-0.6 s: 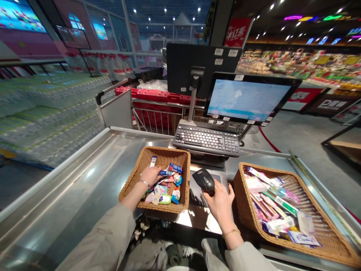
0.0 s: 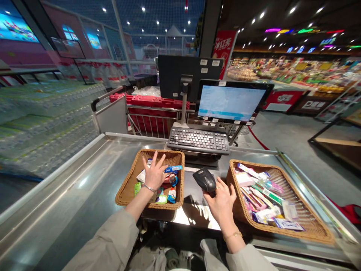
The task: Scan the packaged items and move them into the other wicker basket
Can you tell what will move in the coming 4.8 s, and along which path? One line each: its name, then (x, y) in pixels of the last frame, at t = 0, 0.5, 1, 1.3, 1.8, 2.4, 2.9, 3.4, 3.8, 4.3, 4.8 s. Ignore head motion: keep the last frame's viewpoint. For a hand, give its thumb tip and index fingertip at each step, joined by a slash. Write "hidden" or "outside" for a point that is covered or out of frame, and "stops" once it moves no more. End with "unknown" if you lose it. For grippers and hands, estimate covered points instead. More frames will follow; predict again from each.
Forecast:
black handheld barcode scanner: (205, 181) (215, 184) (221, 187) (224, 187) (224, 185) (221, 184) (220, 184) (222, 183) (231, 183) (252, 187) (277, 191)
small light-blue packet: (174, 169) (193, 168) (202, 167) (204, 167) (205, 166) (203, 165) (203, 165) (202, 165) (206, 166) (217, 171) (233, 174)
left hand: (167, 173)/(169, 167) (186, 172)/(187, 166) (193, 170)/(197, 165) (195, 169)/(200, 165) (199, 170)/(201, 164) (198, 169)/(200, 163) (196, 168)/(199, 163) (195, 168)/(200, 162) (203, 169)/(205, 164) (217, 172)/(220, 167) (236, 173)/(241, 169)
right hand: (207, 190)/(208, 186) (219, 196)/(219, 189) (226, 201)/(225, 193) (228, 200)/(228, 192) (229, 199)/(228, 192) (228, 197)/(226, 193) (227, 196)/(225, 193) (229, 195)/(227, 189) (236, 194)/(236, 186) (252, 195)/(255, 192) (275, 199)/(281, 195)

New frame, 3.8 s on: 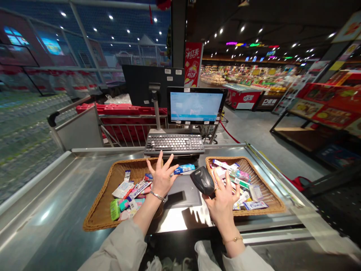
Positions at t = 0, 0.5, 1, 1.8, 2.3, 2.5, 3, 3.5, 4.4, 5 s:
black handheld barcode scanner: (203, 181) (221, 181) (241, 180) (249, 181) (217, 174) (201, 178) (181, 183) (176, 182) (176, 180) (180, 181)
small light-blue packet: (184, 169) (195, 171) (210, 172) (232, 165) stops
left hand: (177, 173)/(179, 167) (191, 173)/(193, 167) (209, 170)/(212, 166) (226, 167)/(226, 156) (184, 185)/(183, 172) (166, 192)/(164, 179) (144, 194)/(141, 178) (144, 185)/(148, 174) (145, 178)/(147, 177) (140, 177)/(144, 172)
right hand: (207, 190)/(207, 182) (221, 188)/(224, 184) (240, 187)/(244, 183) (248, 188)/(251, 184) (219, 182)/(220, 178) (204, 185)/(205, 183) (185, 191)/(185, 188) (179, 189)/(180, 188) (180, 189)/(180, 187) (184, 190)/(183, 187)

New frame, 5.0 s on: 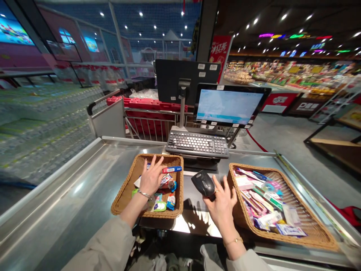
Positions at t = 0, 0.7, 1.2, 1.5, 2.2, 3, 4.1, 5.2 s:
black handheld barcode scanner: (204, 184) (217, 188) (223, 194) (225, 196) (221, 196) (220, 196) (247, 195) (305, 213)
small blue and red box: (172, 169) (194, 172) (204, 174) (206, 175) (205, 175) (204, 176) (222, 176) (268, 188)
left hand: (163, 173)/(166, 168) (184, 175)/(187, 168) (193, 176)/(197, 170) (196, 177)/(199, 171) (195, 176)/(198, 171) (195, 177)/(198, 171) (213, 177)/(215, 171) (258, 185)/(261, 182)
right hand: (208, 195)/(207, 191) (222, 201)/(222, 198) (232, 209)/(229, 202) (233, 210)/(231, 206) (230, 209)/(228, 206) (228, 209)/(228, 207) (249, 207)/(251, 205) (302, 221)/(309, 217)

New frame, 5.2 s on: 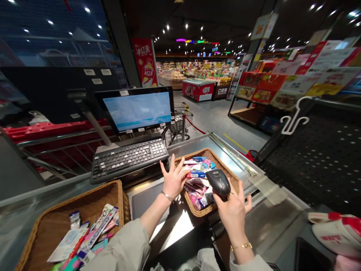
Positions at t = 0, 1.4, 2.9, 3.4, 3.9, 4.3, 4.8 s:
black handheld barcode scanner: (218, 183) (156, 200) (129, 216) (132, 216) stops
small blue and red box: (196, 175) (209, 171) stops
long white and blue toothbrush pack: hidden hidden (89, 270) (89, 257) (94, 247) (97, 245) (93, 244)
left hand: (188, 177)/(190, 172) (100, 242)/(98, 226) (102, 235)/(99, 233) (79, 238)/(84, 239) (76, 253)/(76, 248) (83, 264)/(84, 248) (80, 254)/(85, 241)
right hand: (216, 191)/(222, 184) (158, 211)/(161, 202) (134, 227)/(134, 226) (137, 227)/(138, 224) stops

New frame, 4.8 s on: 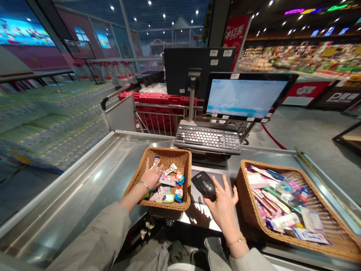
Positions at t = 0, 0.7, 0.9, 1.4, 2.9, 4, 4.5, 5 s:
black handheld barcode scanner: (204, 184) (204, 185) (205, 185) (206, 187) (211, 185) (227, 191) (228, 191) (237, 192)
long white and blue toothbrush pack: (167, 181) (164, 184) (163, 181) (156, 183) (184, 167) (220, 170) (221, 169) (227, 169)
left hand: (161, 181)/(164, 176) (157, 174)/(157, 177) (157, 174)/(158, 176) (167, 167)/(166, 168) (175, 170)/(176, 167) (205, 171)/(207, 166) (206, 170)/(207, 166) (210, 169)/(211, 167)
right hand: (208, 195)/(207, 193) (209, 197)/(208, 194) (209, 197)/(208, 194) (210, 199)/(210, 195) (215, 196)/(214, 193) (232, 204)/(233, 202) (235, 204)/(233, 199) (241, 203)/(242, 197)

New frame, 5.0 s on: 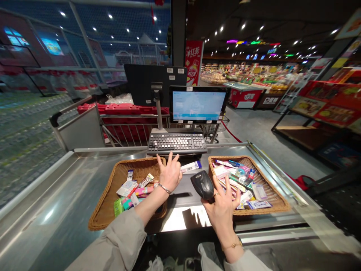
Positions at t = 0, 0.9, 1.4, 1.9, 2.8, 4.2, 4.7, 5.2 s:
black handheld barcode scanner: (203, 185) (241, 185) (259, 187) (261, 186) (194, 183) (170, 182) (171, 181) (175, 180)
long white and blue toothbrush pack: (191, 167) (215, 167) (229, 166) (235, 171) (232, 176) stops
flat white sachet: (126, 188) (126, 188) (126, 188) (126, 188) (126, 188) (134, 188) (135, 185) (148, 173)
left hand: (180, 171)/(181, 169) (209, 171)/(207, 169) (230, 172)/(223, 169) (237, 174)/(232, 164) (165, 194)/(161, 180) (139, 197)/(131, 185) (140, 190)/(130, 181) (147, 182)/(142, 166)
right hand: (207, 194)/(207, 189) (239, 192)/(244, 191) (256, 193)/(262, 191) (259, 193)/(267, 187) (196, 191)/(197, 190) (173, 189)/(173, 189) (174, 188)/(175, 189) (179, 188)/(179, 188)

